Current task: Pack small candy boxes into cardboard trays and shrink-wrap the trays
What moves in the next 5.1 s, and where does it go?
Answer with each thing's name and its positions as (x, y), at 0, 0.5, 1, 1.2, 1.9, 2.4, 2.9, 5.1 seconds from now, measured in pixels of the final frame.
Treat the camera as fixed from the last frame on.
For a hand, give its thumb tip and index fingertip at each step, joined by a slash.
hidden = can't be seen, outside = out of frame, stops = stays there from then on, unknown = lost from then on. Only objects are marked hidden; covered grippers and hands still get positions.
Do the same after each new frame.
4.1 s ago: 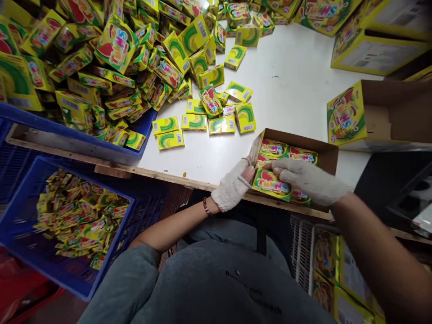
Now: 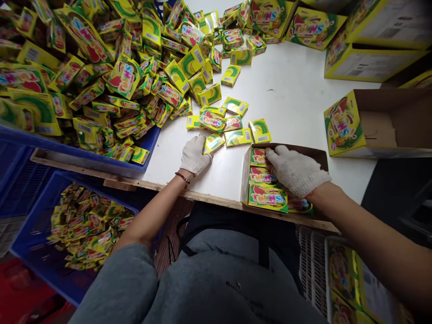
yellow-green candy box: (213, 143) (244, 145) (243, 147) (243, 146) (278, 139) (269, 176) hidden hidden
yellow-green candy box: (212, 121) (212, 121) (212, 121) (212, 121) (212, 121) (212, 123) (267, 142) hidden
yellow-green candy box: (238, 138) (238, 138) (238, 138) (238, 138) (238, 138) (238, 138) hidden (249, 140)
left hand: (210, 153)/(207, 143) (241, 161)/(232, 140) (242, 161)/(232, 145) (243, 159)/(232, 144) (265, 150)/(261, 132) (215, 133)/(222, 125) (267, 136)/(259, 138) (250, 142)/(246, 137)
right hand: (271, 163)/(264, 154) (268, 165)/(255, 155) unknown

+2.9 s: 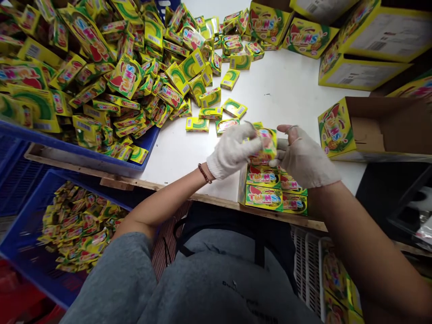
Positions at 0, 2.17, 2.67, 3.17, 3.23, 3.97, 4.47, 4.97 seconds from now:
yellow-green candy box: hidden (246, 141) (276, 181) hidden hidden hidden hidden hidden
yellow-green candy box: (227, 126) (227, 126) (232, 123) (247, 123) (250, 122) (277, 165) (296, 173) (285, 185)
left hand: (263, 138)/(255, 140) (247, 144)/(243, 139) (228, 134)/(228, 126) unknown
right hand: (278, 135)/(267, 131) (268, 154)/(257, 142) (282, 192)/(276, 190) (276, 196)/(273, 191) (280, 197)/(277, 193) (289, 171)/(284, 174) (306, 165)/(298, 158) unknown

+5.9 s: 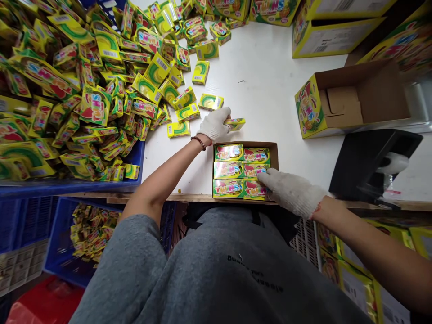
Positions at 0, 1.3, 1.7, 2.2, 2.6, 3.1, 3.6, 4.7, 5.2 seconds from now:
yellow-green candy box: (234, 124) (257, 191) stops
yellow-green candy box: (178, 130) (178, 130) (186, 131) (253, 145) (257, 141) (257, 171) (255, 170) stops
yellow-green candy box: (211, 102) (211, 102) (211, 102) (211, 102) (211, 102) (211, 102) (211, 103) (229, 160) (229, 161)
left hand: (228, 127)/(231, 122) (214, 141)/(214, 135) (193, 134)/(181, 132) (247, 142)/(255, 149) (256, 145)/(250, 141) (215, 128)/(216, 120) (212, 121)/(217, 113) (233, 160)/(233, 147) (231, 160)/(232, 147)
right hand: (268, 189)/(260, 184) (259, 183)/(253, 183) (257, 186)/(256, 187) (263, 144)/(256, 138) (266, 146)/(258, 138) (257, 164)/(253, 165) (255, 164)/(250, 165) (256, 165)/(253, 164) (251, 167)/(245, 164)

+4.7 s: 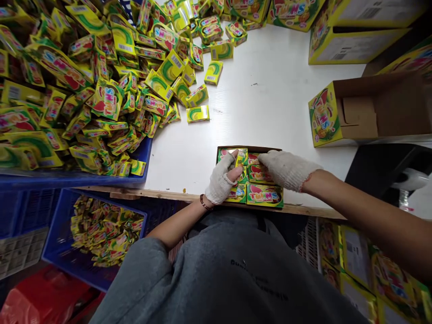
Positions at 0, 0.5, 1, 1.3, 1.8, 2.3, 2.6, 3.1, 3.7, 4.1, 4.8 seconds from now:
yellow-green candy box: (239, 164) (238, 165) (236, 156) (267, 149) (261, 157) (264, 159) (262, 159) (259, 160) hidden hidden hidden
yellow-green candy box: (198, 113) (198, 113) (198, 113) (198, 113) (198, 113) (198, 113) (198, 113) (202, 117) (260, 178) stops
yellow-green candy box: (196, 97) (196, 97) (196, 97) (196, 97) (196, 97) (196, 97) (196, 97) (196, 97) (196, 97) (200, 94) (272, 138)
left hand: (244, 165)/(243, 151) (242, 164)/(242, 151) (232, 144)/(242, 143) (266, 145)/(260, 137) (249, 154)/(252, 156) (267, 176)/(268, 175) (271, 173)/(269, 175) (201, 123)/(200, 114) (216, 115)/(214, 105) (196, 101)/(196, 97) (255, 148)/(260, 151)
right hand: (265, 170)/(262, 169) (259, 172)/(252, 169) (257, 158)/(252, 161) (276, 139)/(270, 129) (273, 153)/(266, 155) (278, 152)/(268, 156) (279, 156)/(269, 159) (278, 150)/(271, 144) (269, 171)/(262, 171) (266, 176)/(262, 173) (266, 147)/(261, 138)

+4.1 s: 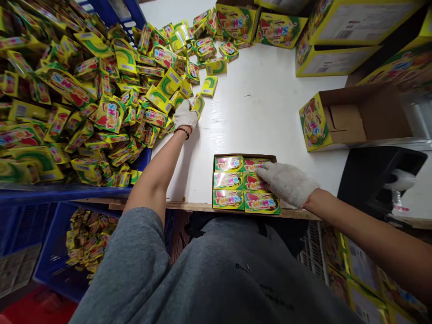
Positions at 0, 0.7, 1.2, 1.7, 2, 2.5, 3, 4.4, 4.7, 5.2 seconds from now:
yellow-green candy box: (198, 105) (267, 145) (260, 177) (261, 155) (259, 161) (257, 165) (256, 166) (256, 164) hidden hidden
yellow-green candy box: hidden hidden hidden hidden hidden hidden hidden (169, 119) (243, 143) (262, 158)
left hand: (195, 111)/(194, 107) (252, 155)/(257, 157) (232, 132)/(246, 133) (267, 157)/(256, 157) (250, 158)/(251, 152) (250, 176)/(253, 177) (208, 116)/(212, 110) (184, 119)/(172, 112) (246, 131)/(240, 124) (251, 139)/(242, 153)
right hand: (264, 181)/(261, 178) (262, 153)/(257, 145) (254, 161)/(251, 145) (271, 154)/(259, 150) (260, 155)/(255, 156) (257, 165)/(250, 151) (258, 178)/(247, 170) (267, 170)/(260, 165) (250, 157)/(251, 130) (257, 162)/(248, 150)

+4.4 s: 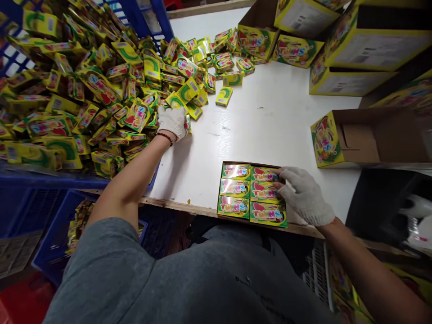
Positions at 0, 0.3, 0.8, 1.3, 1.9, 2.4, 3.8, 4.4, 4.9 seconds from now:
yellow-green candy box: (186, 123) (257, 151) (274, 167) (265, 176) (267, 174) (267, 174) hidden hidden hidden
yellow-green candy box: hidden hidden hidden hidden (186, 128) (210, 136) (238, 173) hidden hidden
yellow-green candy box: hidden hidden hidden hidden hidden hidden (207, 133) (217, 156) (228, 177)
left hand: (199, 124)/(188, 117) (260, 140)/(253, 133) (263, 149)/(253, 161) (196, 139)/(198, 132) (188, 137)/(186, 127) (209, 134)/(208, 123) (211, 139)/(207, 135) (221, 167)/(217, 153) (228, 186)/(227, 173)
right hand: (276, 180)/(269, 175) (262, 166)/(264, 140) (267, 171)/(259, 159) (267, 175)/(257, 165) (269, 168)/(267, 154) (282, 168)/(269, 157) (237, 177)/(233, 172) (230, 176)/(226, 164) unknown

